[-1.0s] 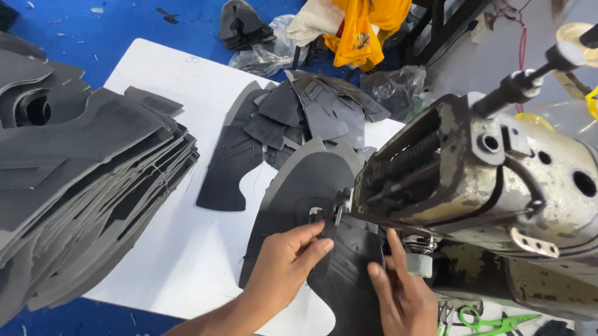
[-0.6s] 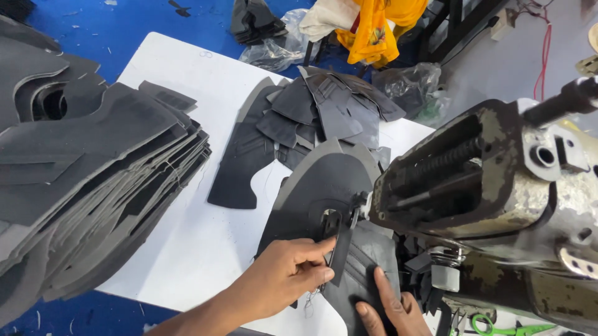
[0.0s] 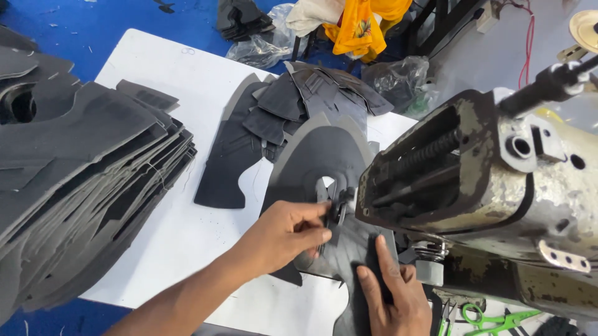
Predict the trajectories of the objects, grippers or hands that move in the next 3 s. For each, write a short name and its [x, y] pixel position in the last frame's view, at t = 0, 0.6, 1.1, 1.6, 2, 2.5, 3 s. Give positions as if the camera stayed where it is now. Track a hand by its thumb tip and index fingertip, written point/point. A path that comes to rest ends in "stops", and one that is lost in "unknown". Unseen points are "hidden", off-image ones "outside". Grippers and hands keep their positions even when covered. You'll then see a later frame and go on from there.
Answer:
black shoe upper with grey edge: [327, 174] [327, 154] [328, 151] [330, 158] stops
small black U-shaped trim piece: hidden hidden hidden hidden hidden [450, 303] [336, 326]
left hand: [328, 236]/[339, 207] [332, 212]/[344, 198] [337, 207]/[347, 200] [278, 197]/[282, 171] [244, 279]/[245, 267] outside outside/[341, 322]
right hand: [362, 273]/[382, 241] [368, 244]/[382, 230] [374, 233]/[376, 225] [423, 312]/[430, 307] [452, 286]/[458, 273] [472, 316]/[488, 308] outside/[359, 328]

